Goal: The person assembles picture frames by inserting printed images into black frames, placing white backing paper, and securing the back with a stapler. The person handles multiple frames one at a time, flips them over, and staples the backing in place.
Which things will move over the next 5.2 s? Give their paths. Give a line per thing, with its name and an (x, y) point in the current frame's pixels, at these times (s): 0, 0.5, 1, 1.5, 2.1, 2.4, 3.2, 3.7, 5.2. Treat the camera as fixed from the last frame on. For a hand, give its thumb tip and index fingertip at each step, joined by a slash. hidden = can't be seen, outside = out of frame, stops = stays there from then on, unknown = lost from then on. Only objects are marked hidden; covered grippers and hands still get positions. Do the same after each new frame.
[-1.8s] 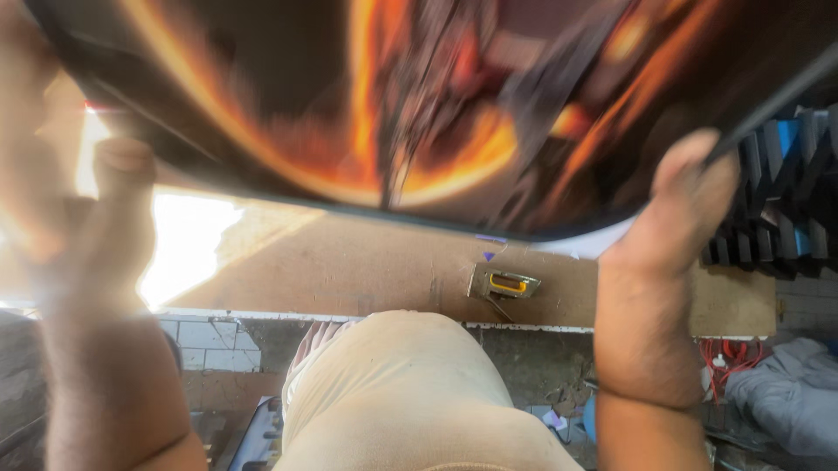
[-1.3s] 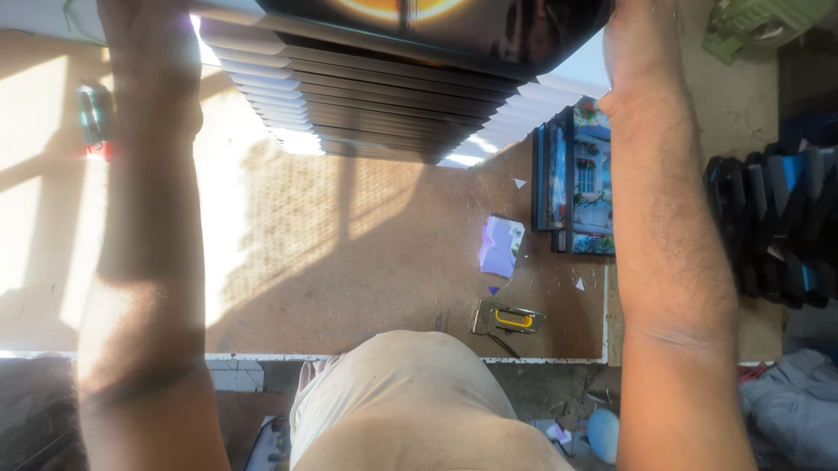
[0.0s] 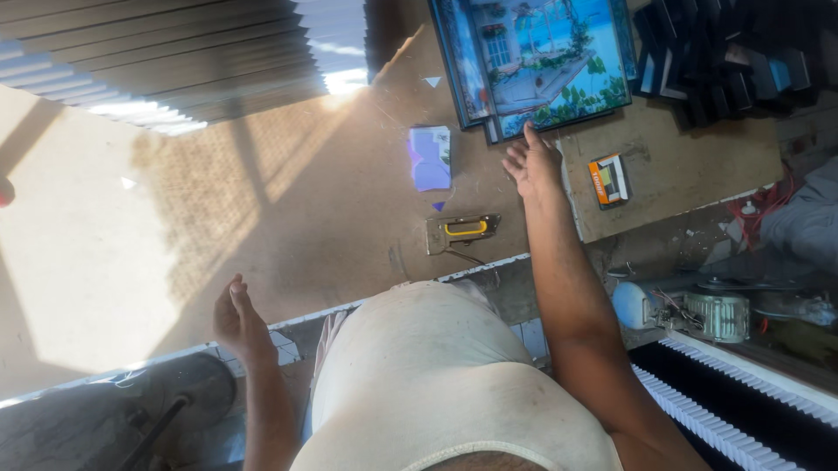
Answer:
black frame with seaside picture: (553, 59) (568, 106) (420, 224) (275, 325) (55, 467) outside (94, 445) (122, 397) (263, 294)
metal staple gun with yellow handle: (461, 233) (461, 233) (461, 233) (461, 233) (461, 233) (461, 233) (461, 233) (461, 233) (367, 276)
white paper corner protector: hidden hidden hidden (397, 163) (360, 184) (333, 287) (315, 341) (263, 327) (374, 257)
left hand: (234, 284)/(235, 274) (302, 240)/(305, 231) (219, 240)/(213, 204) (216, 382)/(193, 350) (267, 335)/(214, 304) (283, 361)/(209, 314) (307, 365)/(272, 358) (271, 353)/(255, 319) (386, 270)/(371, 274)
right hand: (526, 124)/(527, 130) (587, 184)/(591, 168) (521, 261)/(522, 251) (401, 203)/(408, 176) (425, 206)/(424, 189) (353, 281)/(366, 246) (338, 348)/(335, 306) (348, 237)/(354, 243) (393, 271)/(416, 260)

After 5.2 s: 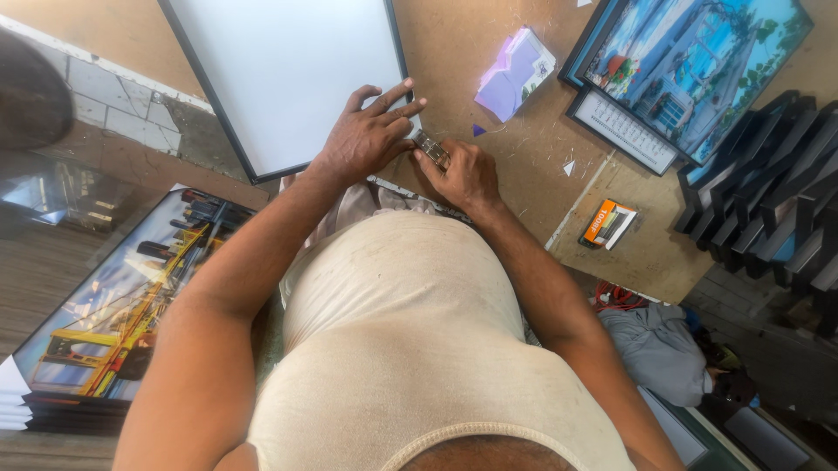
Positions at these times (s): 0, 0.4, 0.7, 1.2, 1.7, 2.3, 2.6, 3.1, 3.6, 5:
black frame with seaside picture: (291, 65) (299, 54) (282, 54) (398, 204) (284, 189) (262, 194) (329, 199) (432, 163) (286, 32) (257, 20)
metal staple gun with yellow handle: (435, 152) (483, 174) (494, 186) (494, 186) (494, 186) (494, 186) (494, 186) (474, 174) (463, 168) (554, 176)
white paper corner protector: (414, 127) (416, 125) (419, 124) (608, 199) hidden hidden hidden hidden hidden outside
white paper corner protector: hidden hidden (517, 70) (610, 55) (592, 213) (533, 211) (545, 298) (518, 206) (430, 118) (408, 117)
left hand: (416, 150)/(396, 140) (320, 180)/(298, 163) (252, 177)/(262, 168) (353, 236)/(312, 186) (526, 280)/(547, 175) (516, 270)/(511, 242) (514, 329)/(510, 284) (491, 260)/(502, 175) (428, 137)/(425, 125) (170, 132)/(171, 143)
right hand: (420, 156)/(444, 162) (465, 157)/(494, 155) (494, 108)/(517, 92) (649, 85)/(644, 78) (642, 224)/(691, 197) (589, 256)/(643, 236) (584, 297)/(572, 270) (609, 142)/(591, 148) (457, 192)/(470, 172) (481, 117)/(514, 111)

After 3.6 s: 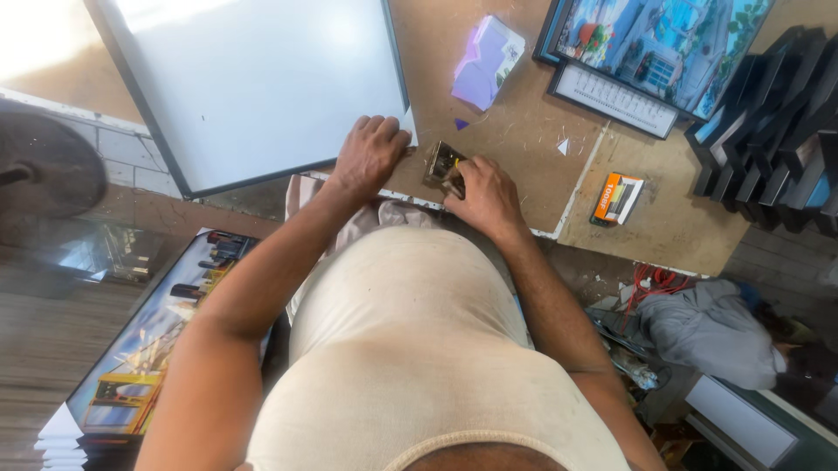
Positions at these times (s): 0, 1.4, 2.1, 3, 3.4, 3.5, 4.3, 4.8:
black frame with seaside picture: (259, 72) (235, 65) (294, 169) (298, 160) (238, 189) (237, 185) (242, 67) (269, 49)
metal staple gun with yellow handle: (448, 170) (499, 171) (499, 171) (499, 171) (499, 171) (499, 171) (499, 171) (475, 168)
white paper corner protector: (410, 127) (393, 130) (508, 147) hidden hidden hidden outside hidden
white paper corner protector: hidden hidden (554, 37) (426, 179) (427, 204) (430, 225) (368, 120) (399, 119)
left hand: (411, 145)/(407, 135) (173, 182)/(175, 191) (289, 182)/(244, 130) (420, 208)/(378, 193) (425, 257)/(372, 211) (426, 265)/(375, 221) (367, 204)/(354, 134) (400, 145)/(395, 134)
right hand: (450, 194)/(460, 173) (457, 118)/(488, 106) (579, 67)/(583, 66) (499, 203)/(530, 177) (475, 239)/(514, 188) (461, 254)/(497, 198) (492, 137)/(506, 123) (469, 184)/(485, 177)

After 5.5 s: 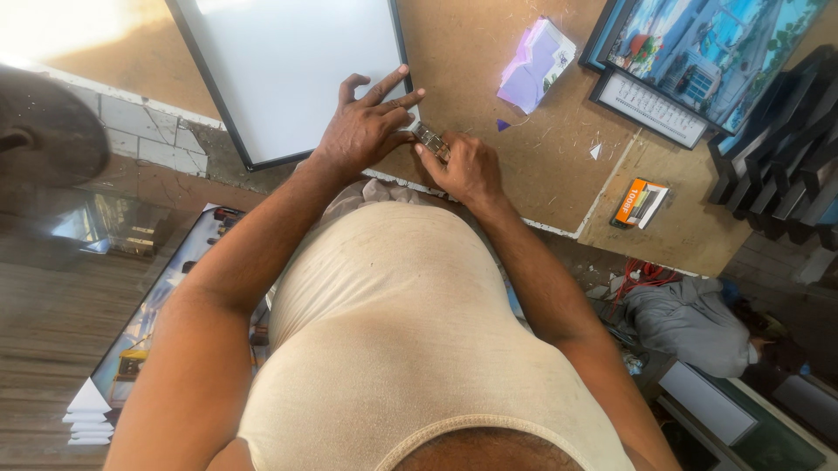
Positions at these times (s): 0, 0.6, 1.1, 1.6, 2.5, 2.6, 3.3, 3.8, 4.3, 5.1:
black frame with seaside picture: (291, 59) (292, 29) (322, 175) (301, 110) (275, 123) (286, 117) (275, 33) (273, 27) (280, 31) (363, 98)
metal staple gun with yellow handle: (435, 144) (520, 165) (520, 165) hidden hidden hidden (487, 155) (448, 148) (443, 147) (549, 164)
white paper corner protector: hidden hidden hidden (23, 103) (38, 82) (43, 65) (142, 143) (189, 147) (196, 151) hidden
white paper corner protector: (412, 118) (413, 117) (556, 211) hidden hidden hidden hidden hidden hidden hidden
white paper corner protector: hidden hidden (548, 62) (678, 184) (556, 212) (541, 213) (439, 113) (428, 114) (429, 115) hidden
left hand: (414, 146)/(399, 133) (257, 161)/(261, 153) (299, 269)/(300, 254) (536, 237)/(574, 97) (522, 254)/(531, 181) (532, 262)/(560, 160) (440, 140)/(431, 121) (422, 139)/(411, 124) (424, 144)/(413, 133) (419, 154)/(406, 101)
right hand: (420, 151)/(444, 158) (491, 131)/(525, 123) (559, 79)/(560, 75) (702, 217)/(738, 176) (596, 171)/(570, 147) (567, 152)/(527, 149) (462, 187)/(487, 153) (438, 157)/(461, 166) (433, 151)/(452, 162) (522, 177)/(573, 129)

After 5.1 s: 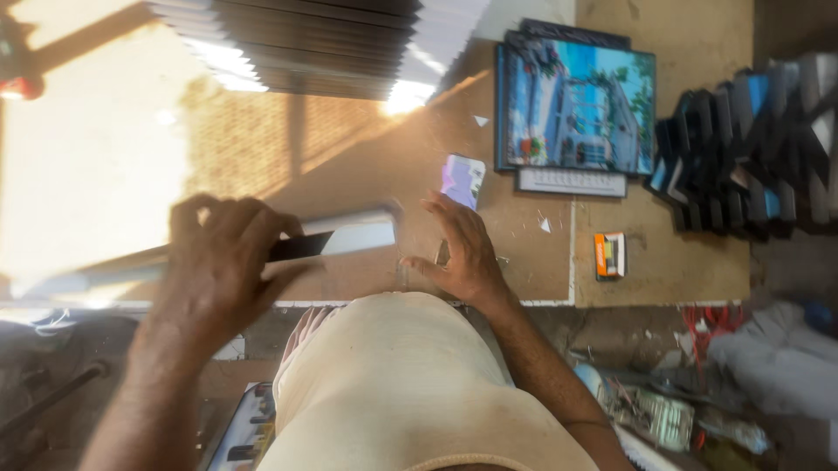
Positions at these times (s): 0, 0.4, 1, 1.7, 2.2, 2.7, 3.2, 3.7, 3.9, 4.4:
black frame with seaside picture: (249, 251) (325, 121) outside outside outside hidden hidden hidden hidden hidden
black frame with seaside picture: (580, 107) (580, 107) (580, 107) (580, 107) (580, 107) (605, 75) (678, 98) (455, 42) (318, 81) (131, 248)
left hand: (311, 272)/(290, 244) (76, 186)/outside unknown
right hand: (412, 263)/(427, 220) (520, 207)/(536, 173) outside (486, 74)/(472, 61) (494, 144)/(494, 146) (521, 147)/(517, 149) (581, 254)/(598, 224) (502, 246)/(502, 213) (477, 234)/(474, 192) (451, 193)/(365, 142)

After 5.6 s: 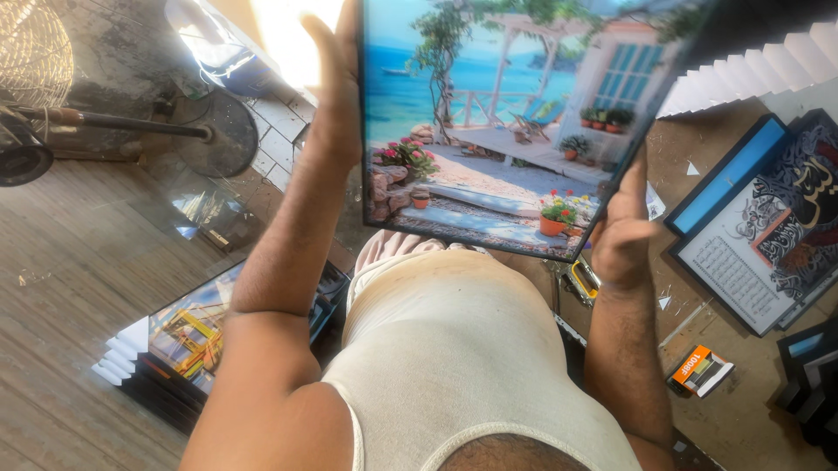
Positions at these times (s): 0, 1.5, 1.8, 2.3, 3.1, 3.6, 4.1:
black frame with seaside picture: (504, 118) (714, 69) (834, 118) (831, 149) (639, 90) (479, 122) (436, 111)
metal staple gun with yellow handle: (580, 280) (580, 280) (580, 280) (580, 280) (580, 280) (540, 256) (540, 253)
white paper corner protector: hidden (707, 185) (708, 177) (704, 156) (576, 164) (524, 222) (510, 208)
left hand: (310, 42)/outside (685, 171)/(706, 138) (697, 193)/(758, 124) (700, 172)/(725, 143) (556, 174)/(572, 144) (517, 240)/(517, 224) (502, 225)/(496, 213)
right hand: (628, 225)/(616, 128) (711, 232)/(710, 231) (688, 214)/(704, 214) (664, 198)/(682, 195) (565, 133)/(546, 155) (519, 268)/(545, 256) (526, 253)/(547, 265)

